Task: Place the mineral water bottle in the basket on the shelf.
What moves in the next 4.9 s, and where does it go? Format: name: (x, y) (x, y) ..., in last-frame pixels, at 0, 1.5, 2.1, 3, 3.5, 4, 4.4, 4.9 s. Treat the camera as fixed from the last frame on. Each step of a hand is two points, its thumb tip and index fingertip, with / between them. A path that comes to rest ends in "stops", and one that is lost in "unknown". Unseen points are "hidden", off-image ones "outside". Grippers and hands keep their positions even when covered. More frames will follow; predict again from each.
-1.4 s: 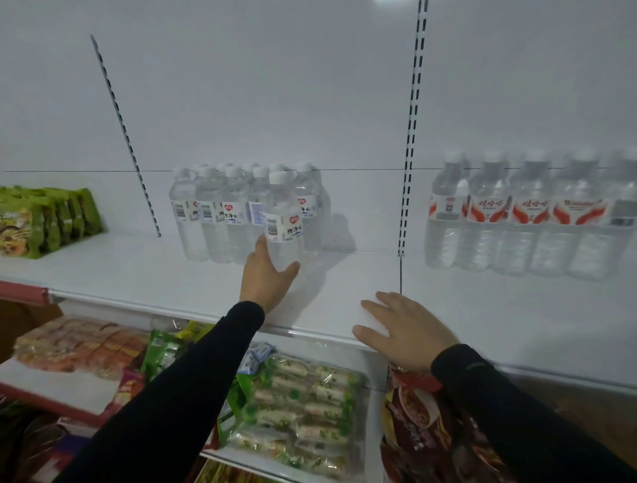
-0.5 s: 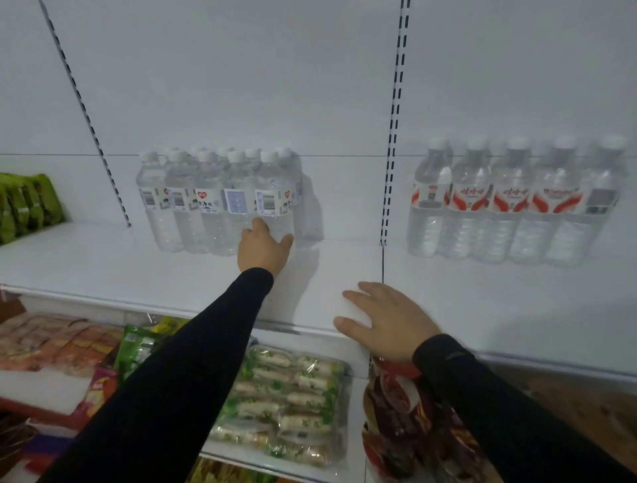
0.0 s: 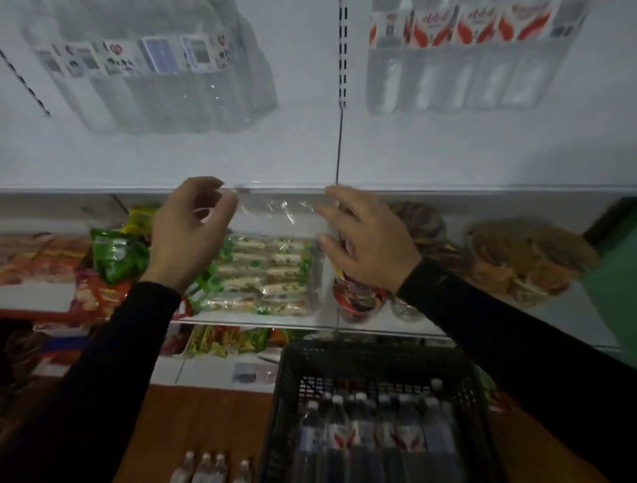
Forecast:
water bottle with white and blue label: (440, 440) (403, 372) (255, 156) (253, 42) (259, 45) (261, 39) (259, 42) (263, 48)
left hand: (233, 194)/(225, 185) (395, 371)/(381, 354) (269, 137)/(237, 107) (277, 63)/(224, 31) (277, 102)/(234, 71) (278, 88)/(242, 60) (277, 88)/(241, 63) (294, 100)/(286, 88)
right hand: (323, 232)/(326, 209) (385, 411)/(383, 373) (337, 172)/(333, 162) (336, 172)/(334, 150) (335, 170)/(334, 148) (336, 171)/(334, 145) (335, 171)/(333, 145) (332, 165)/(337, 147)

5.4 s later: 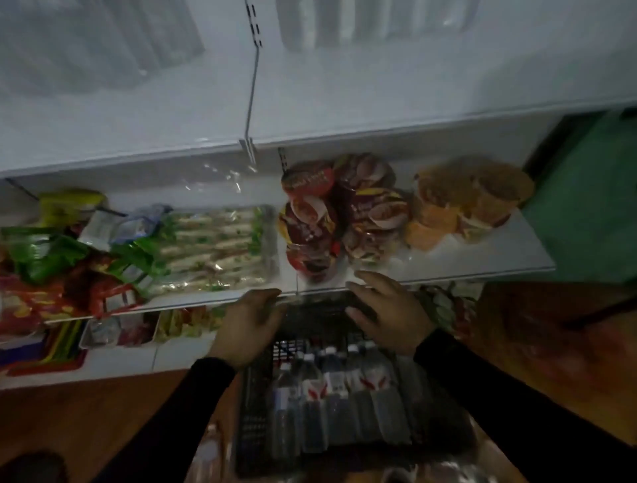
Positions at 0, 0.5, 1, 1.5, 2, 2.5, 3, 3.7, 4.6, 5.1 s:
water bottle with white and blue label: (408, 347) (408, 347) (410, 352) (413, 355) (395, 309) (249, 197) (30, 1) outside outside outside
left hand: (287, 303)/(282, 295) (366, 379)/(358, 361) (403, 337)/(395, 337) (410, 331)/(407, 335) (393, 286)/(384, 282) (260, 206)/(240, 139) outside (160, 40)/outside (161, 39)/(145, 52) (162, 60)/(162, 59)
right hand: (345, 302)/(348, 291) (401, 384)/(413, 373) (413, 414)/(427, 399) (417, 409)/(427, 395) (385, 341)/(390, 307) (262, 246)/(264, 197) (255, 114)/(279, 86) (258, 115)/(280, 88) (258, 110)/(280, 86) (259, 93)/(280, 81)

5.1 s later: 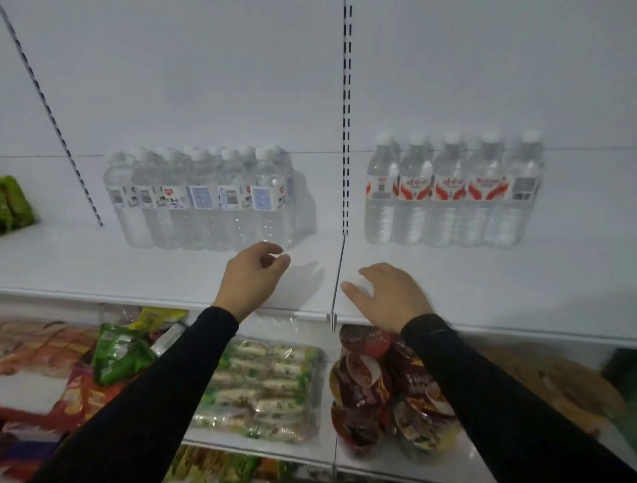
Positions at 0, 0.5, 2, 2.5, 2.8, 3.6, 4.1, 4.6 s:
water bottle with red label: outside outside outside (458, 373) (521, 277) (580, 232) (579, 210) (557, 194)
left hand: (286, 255)/(284, 251) outside/(313, 471) outside (444, 315)/(439, 292) (399, 282)/(383, 266) (434, 299)/(409, 291) (437, 297)/(411, 288) (440, 293)/(416, 278)
right hand: (346, 282)/(361, 269) outside outside (445, 397)/(460, 353) (504, 277)/(533, 249) (548, 265)/(588, 240) (548, 247)/(585, 230) (533, 229)/(562, 214)

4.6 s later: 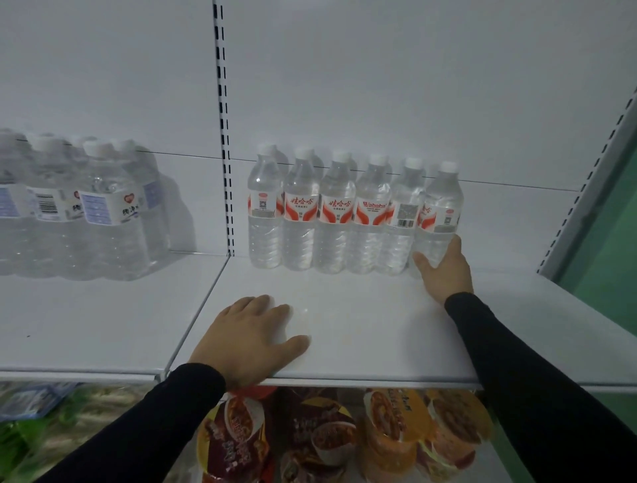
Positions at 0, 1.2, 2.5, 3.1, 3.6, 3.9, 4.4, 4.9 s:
water bottle with red label: hidden hidden outside outside outside (438, 354) (472, 265) (473, 252)
left hand: (309, 332)/(292, 310) (303, 331)/(288, 311) outside outside (293, 444)/(299, 365) (278, 349)/(260, 316) (280, 344)/(264, 328) (281, 345)/(270, 315)
right hand: (416, 254)/(441, 238) (437, 290)/(456, 269) outside outside outside/(323, 469) (404, 347)/(433, 317) (444, 274)/(466, 259) (445, 285)/(467, 271)

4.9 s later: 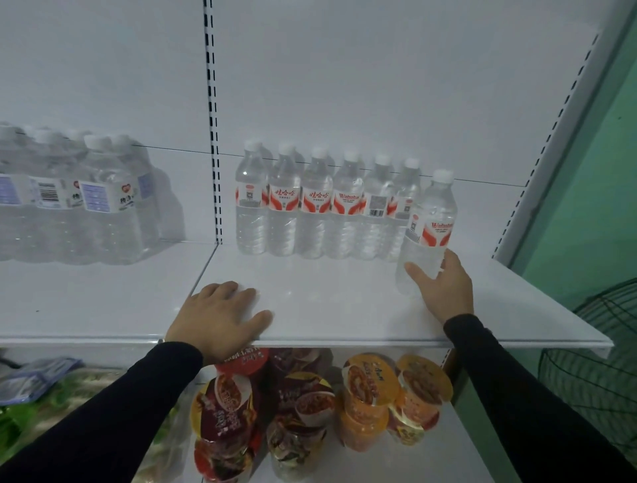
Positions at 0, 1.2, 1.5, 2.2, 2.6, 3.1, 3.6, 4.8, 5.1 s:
water bottle with red label: (428, 234) (431, 211) stops
water bottle with red label: outside outside outside outside outside outside outside (228, 224) (232, 223)
left hand: (269, 312)/(258, 292) (271, 311)/(259, 287) (270, 310)/(259, 288) (244, 422)/(251, 400) outside outside outside (253, 217)/(216, 208) (252, 264)/(221, 236)
right hand: (408, 264)/(427, 253) (415, 237)/(426, 234) (417, 246)/(434, 244) (338, 453)/(354, 405) outside outside outside (329, 313)/(339, 291) (329, 310)/(339, 290)

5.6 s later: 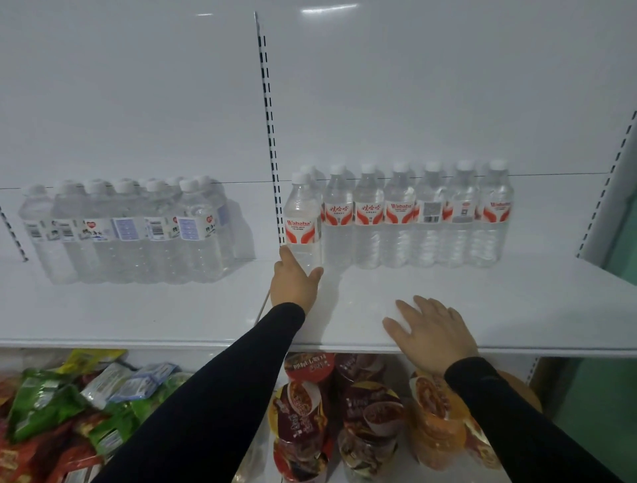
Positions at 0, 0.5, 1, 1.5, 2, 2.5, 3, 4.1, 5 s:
water bottle with red label: outside outside outside outside outside outside outside (364, 340) (361, 255)
left hand: (321, 267)/(289, 248) (324, 259)/(293, 243) (313, 329)/(304, 308) outside outside outside outside (294, 303)/(294, 287) (232, 323)/(230, 311)
right hand: (388, 317)/(398, 298) (388, 316)/(398, 296) (393, 313)/(401, 299) outside outside outside outside (356, 355)/(371, 316) (346, 294)/(376, 265)

